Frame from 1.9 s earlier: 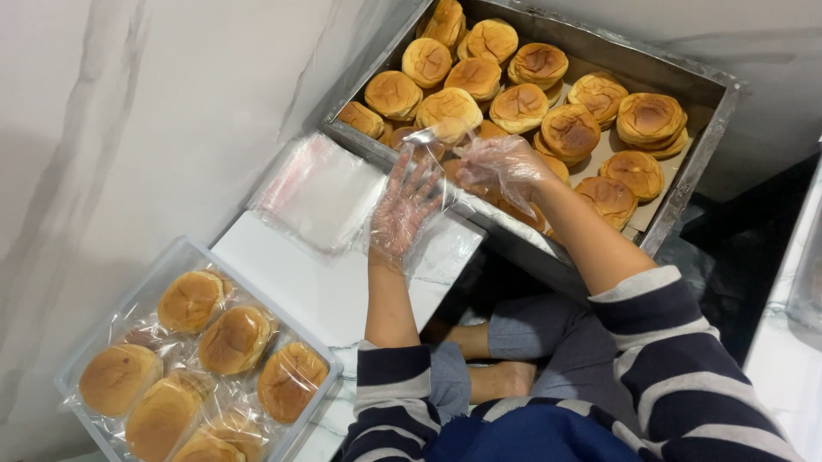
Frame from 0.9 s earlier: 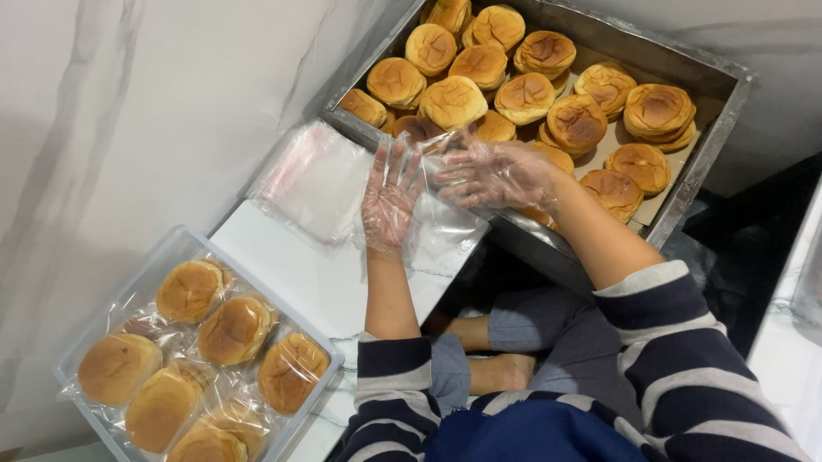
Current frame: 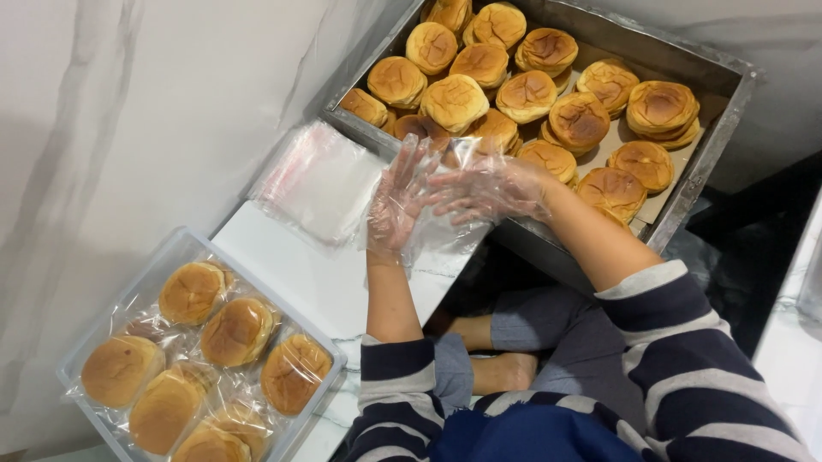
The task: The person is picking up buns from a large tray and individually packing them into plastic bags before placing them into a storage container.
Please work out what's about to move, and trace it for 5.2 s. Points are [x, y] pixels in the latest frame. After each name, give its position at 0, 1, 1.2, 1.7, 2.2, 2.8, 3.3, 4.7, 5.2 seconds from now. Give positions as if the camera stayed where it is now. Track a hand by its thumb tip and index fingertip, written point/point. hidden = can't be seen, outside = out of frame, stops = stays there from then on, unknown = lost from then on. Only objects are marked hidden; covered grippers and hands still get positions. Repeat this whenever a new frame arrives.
golden bun: [611, 194] [611, 194] [611, 194] [611, 194] [611, 194] [611, 194] [611, 194] [612, 174] [582, 165]
clear plastic bag: [439, 199] [440, 206] [440, 206] [435, 209] [432, 210] [426, 207] [419, 198] [420, 200] [425, 203]
left hand: [383, 173]/[402, 146] [393, 171]/[415, 146] [392, 175]/[412, 152] [390, 168]/[404, 144] [379, 173]/[395, 157] [359, 177]/[373, 175] [362, 177]/[370, 172] stops
right hand: [488, 161]/[432, 174] [472, 145]/[433, 167] [471, 151]/[438, 169] [468, 154]/[426, 172] [468, 164]/[429, 174] [479, 150]/[444, 161] [580, 87]/[563, 100] [618, 160]/[607, 156] [569, 157]/[579, 149]

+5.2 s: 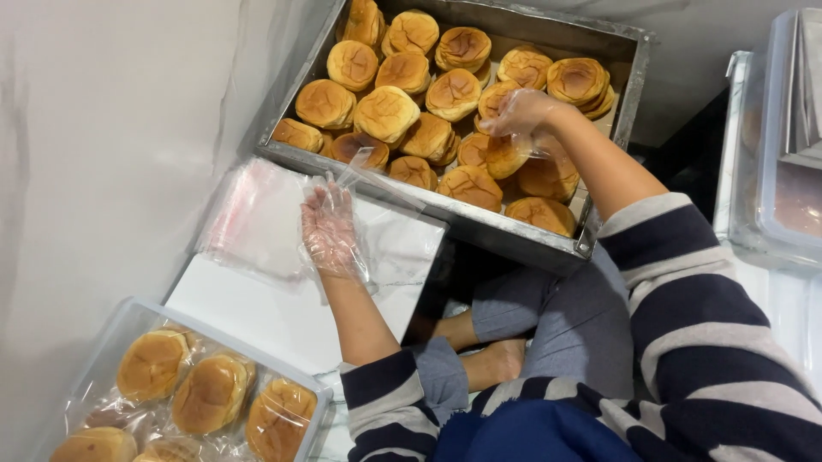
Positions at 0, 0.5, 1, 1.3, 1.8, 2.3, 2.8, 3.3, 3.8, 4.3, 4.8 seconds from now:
golden bun: [509, 145] [499, 140] [503, 126] [456, 107] [412, 145] [414, 159] [437, 164] [418, 162] [405, 158] [397, 187] [390, 187]
clear plastic bag: [367, 216] [368, 216] [369, 214] [369, 214] [366, 218] [367, 220] [373, 214] [380, 209] [378, 200] [387, 205] [385, 203]
left hand: [301, 207]/[309, 200] [303, 208]/[310, 199] [302, 206]/[309, 198] [302, 208]/[310, 199] [298, 209]/[308, 200] [296, 210]/[307, 197] [303, 203]/[316, 190] [314, 198]/[325, 175] [322, 197]/[328, 183] [332, 196]/[347, 176] [320, 199]/[345, 177]
right hand: [493, 141]/[501, 130] [491, 136]/[494, 107] [506, 123]/[515, 117] [475, 93]/[473, 88] [431, 125]/[420, 121] [423, 137]/[416, 131] [443, 139]/[435, 136] [422, 141]/[422, 139] [426, 142]/[428, 138] [418, 168]/[422, 165] [413, 163]/[409, 164]

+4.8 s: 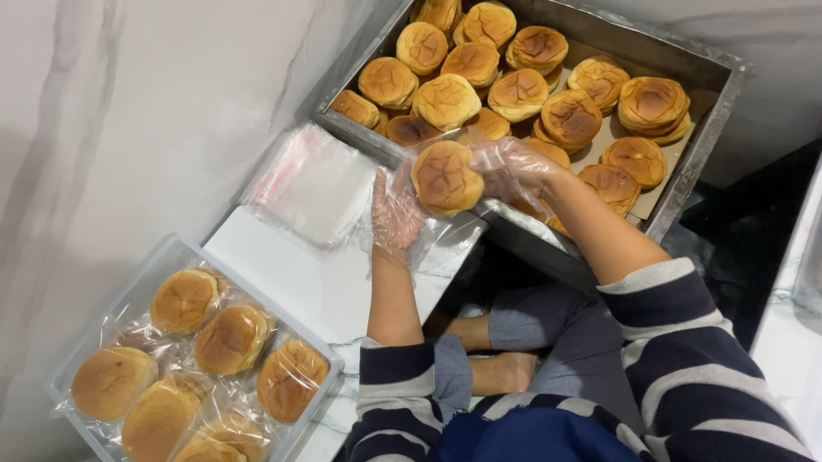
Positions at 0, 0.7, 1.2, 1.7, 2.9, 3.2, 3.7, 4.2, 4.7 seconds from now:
golden bun: [447, 177] [446, 170] [439, 175] [401, 165] [422, 213] [417, 212] [423, 213] [422, 217] [418, 218]
clear plastic bag: [438, 191] [441, 184] [438, 184] [411, 153] [422, 208] [419, 209] [422, 211] [422, 213] [418, 217]
left hand: [378, 175]/[405, 158] [392, 173]/[402, 162] [393, 174]/[409, 157] [374, 174]/[382, 169] [372, 203]/[379, 201] [370, 207]/[371, 205] [371, 210]/[367, 212] [369, 212]/[363, 218] [363, 211]/[366, 206]
right hand: [477, 157]/[472, 157] [480, 150]/[468, 153] [469, 150]/[461, 146] [496, 116]/[478, 128] [456, 182]/[458, 167] [456, 185]/[454, 179] [455, 181]/[456, 180] [457, 189]/[464, 182] [453, 202]/[449, 193]

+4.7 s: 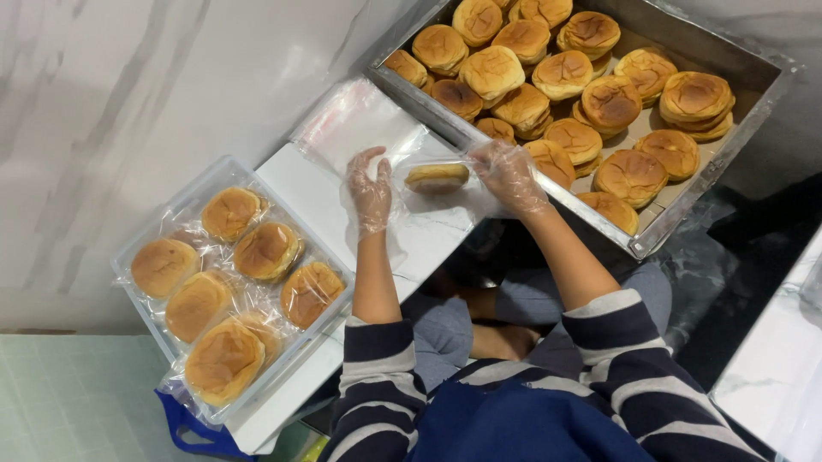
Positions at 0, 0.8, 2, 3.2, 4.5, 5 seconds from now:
golden bun: [437, 177] [438, 174] [344, 223] [288, 292] [291, 293] [298, 285]
clear plastic bag: [437, 176] [438, 175] [346, 222] [289, 288] [293, 289] [298, 285]
left hand: [385, 161]/[388, 156] [401, 173]/[406, 163] [141, 322]/[158, 315] [261, 329]/[221, 294] [281, 323]/[235, 292] [385, 194]/[386, 190]
right hand: [473, 166]/[471, 157] [477, 163]/[485, 170] [346, 185]/[345, 189] [281, 250]/[284, 245] [297, 295]/[280, 250] [463, 89]/[476, 70]

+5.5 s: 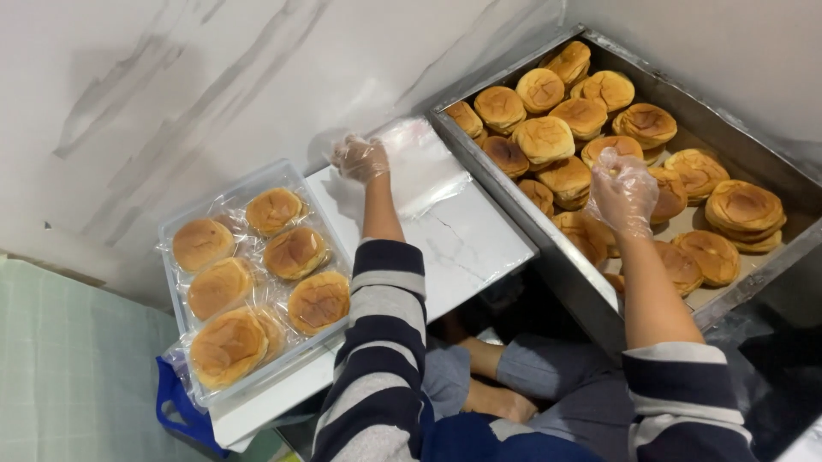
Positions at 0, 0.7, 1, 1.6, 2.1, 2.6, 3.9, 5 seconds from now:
clear plastic bag: hidden [409, 171] [406, 172] [450, 155] [499, 214] [562, 188] [507, 206] [500, 224]
left hand: [375, 139]/[354, 141] [380, 155]/[356, 152] [376, 142]/[371, 144] [448, 119]/[448, 117] [499, 175]/[501, 173] [430, 196]/[451, 175] [473, 192]/[488, 174] [445, 190]/[459, 175]
right hand: [592, 168]/[607, 170] [576, 176]/[596, 173] [576, 181]/[595, 177] [585, 177]/[590, 173] [521, 209]/[526, 197] [590, 196]/[596, 191] [559, 193]/[552, 193] [554, 192]/[536, 202]

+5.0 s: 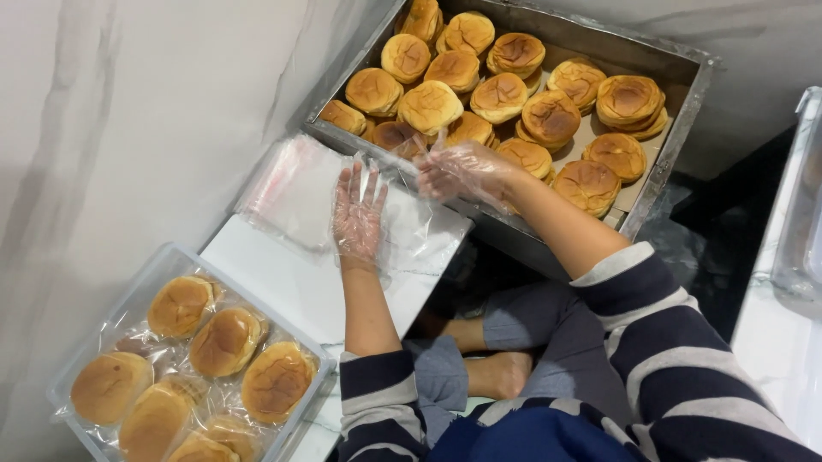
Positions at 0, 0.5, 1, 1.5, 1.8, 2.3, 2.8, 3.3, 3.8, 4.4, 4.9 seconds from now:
right hand: [431, 154]/[422, 168] [435, 165]/[437, 171] [441, 149]/[431, 183] [435, 148]/[423, 177] [429, 183]/[436, 183] [433, 177]/[430, 173] [447, 141]/[411, 175] [433, 171]/[420, 177] [448, 137]/[414, 174] [434, 170]/[420, 175] [444, 148]/[414, 177]

